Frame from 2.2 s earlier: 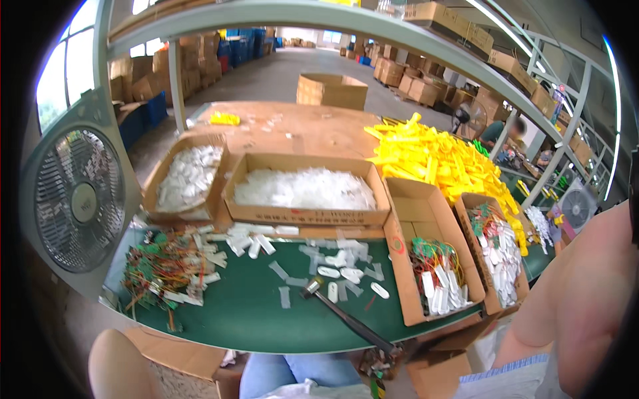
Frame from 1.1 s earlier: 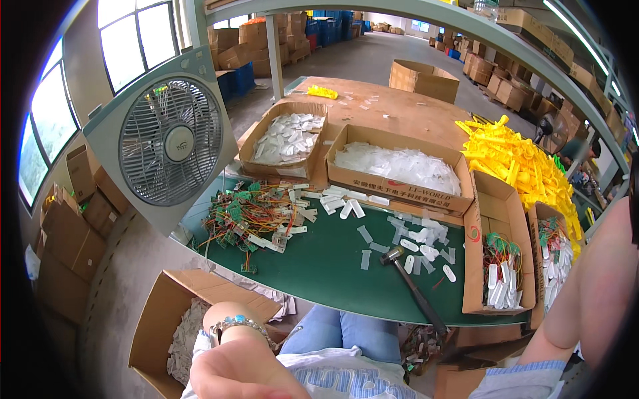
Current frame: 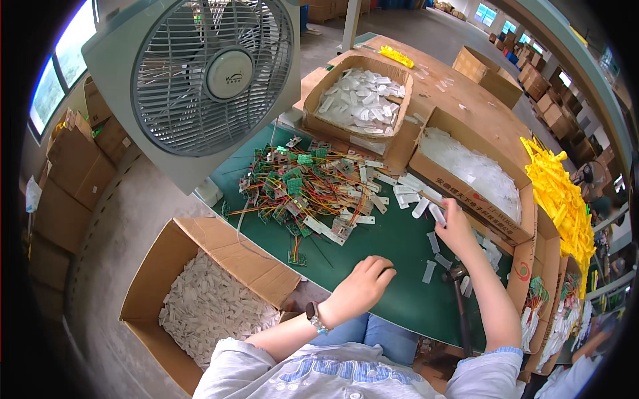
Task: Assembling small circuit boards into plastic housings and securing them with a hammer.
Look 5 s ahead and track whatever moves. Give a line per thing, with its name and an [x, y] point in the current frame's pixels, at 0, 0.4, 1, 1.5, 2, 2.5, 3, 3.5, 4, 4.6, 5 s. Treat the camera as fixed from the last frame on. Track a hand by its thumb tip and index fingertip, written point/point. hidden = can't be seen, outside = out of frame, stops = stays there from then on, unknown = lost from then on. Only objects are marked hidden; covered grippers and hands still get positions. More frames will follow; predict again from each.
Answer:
white plastic housing: [436, 213] [420, 295] [410, 290] [407, 291] [402, 289] [402, 290] [401, 290] [404, 286] [418, 283] stops
circuit board assembly with wires: hidden hidden hidden hidden hidden hidden [355, 188] [380, 153] [401, 255] [360, 270] [360, 269]
left hand: [379, 284]/[391, 273] [382, 298]/[395, 282] [381, 300]/[395, 281] [380, 291]/[392, 277] [381, 287]/[390, 275] [382, 284]/[393, 275] [360, 197]/[363, 193] [375, 151]/[381, 149] [399, 248]/[410, 246] [409, 272]/[408, 268] [409, 273]/[409, 270]
right hand: [437, 225]/[444, 205] [415, 287]/[423, 285] [415, 283]/[419, 280] [410, 286]/[409, 278] [400, 287]/[401, 277] [402, 288]/[402, 277] [399, 290]/[399, 278] [403, 290]/[405, 276] [417, 292]/[424, 280] [420, 294]/[426, 273] [416, 295]/[418, 280]

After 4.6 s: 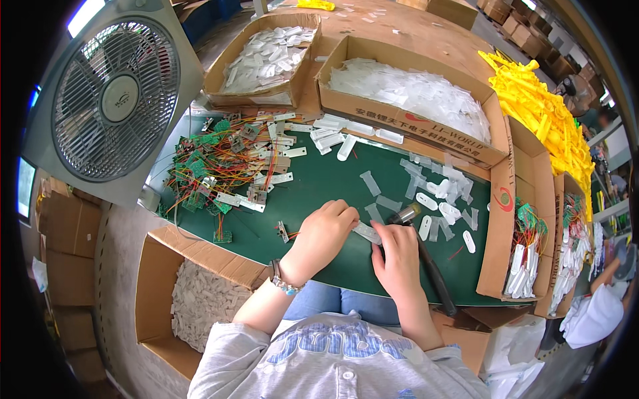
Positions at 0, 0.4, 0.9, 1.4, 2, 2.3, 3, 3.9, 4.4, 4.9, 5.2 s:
white plastic housing: [368, 234] [368, 232] [363, 238] [359, 237] [358, 241] [357, 241] [359, 241] [366, 241] [361, 240] [355, 240] [353, 240]
circuit board assembly with wires: [296, 233] [294, 232] [290, 233] [309, 232] [287, 230] [287, 227] [291, 227] [299, 226] [296, 227] stops
translucent plastic cover: [370, 183] [370, 183] [370, 183] [370, 183] [370, 183] [370, 183] [370, 183] [374, 179] [358, 238] [354, 238] [352, 239]
left hand: [354, 224]/[352, 220] [355, 225]/[354, 221] [339, 240]/[347, 229] [334, 254]/[338, 244] [343, 246]/[346, 230] [340, 246]/[343, 229] [343, 250]/[350, 234] [350, 249]/[355, 236] [347, 250]/[352, 224] [346, 251]/[351, 234] [343, 249]/[349, 236]
right hand: [377, 246]/[374, 222] [373, 248]/[368, 231] [368, 255]/[361, 239] [368, 255]/[360, 238] [366, 257]/[358, 243] [365, 257]/[357, 244] [368, 253]/[358, 243] [380, 187]/[382, 180] [374, 248]/[369, 236] [362, 254]/[359, 239] [360, 256]/[357, 240]

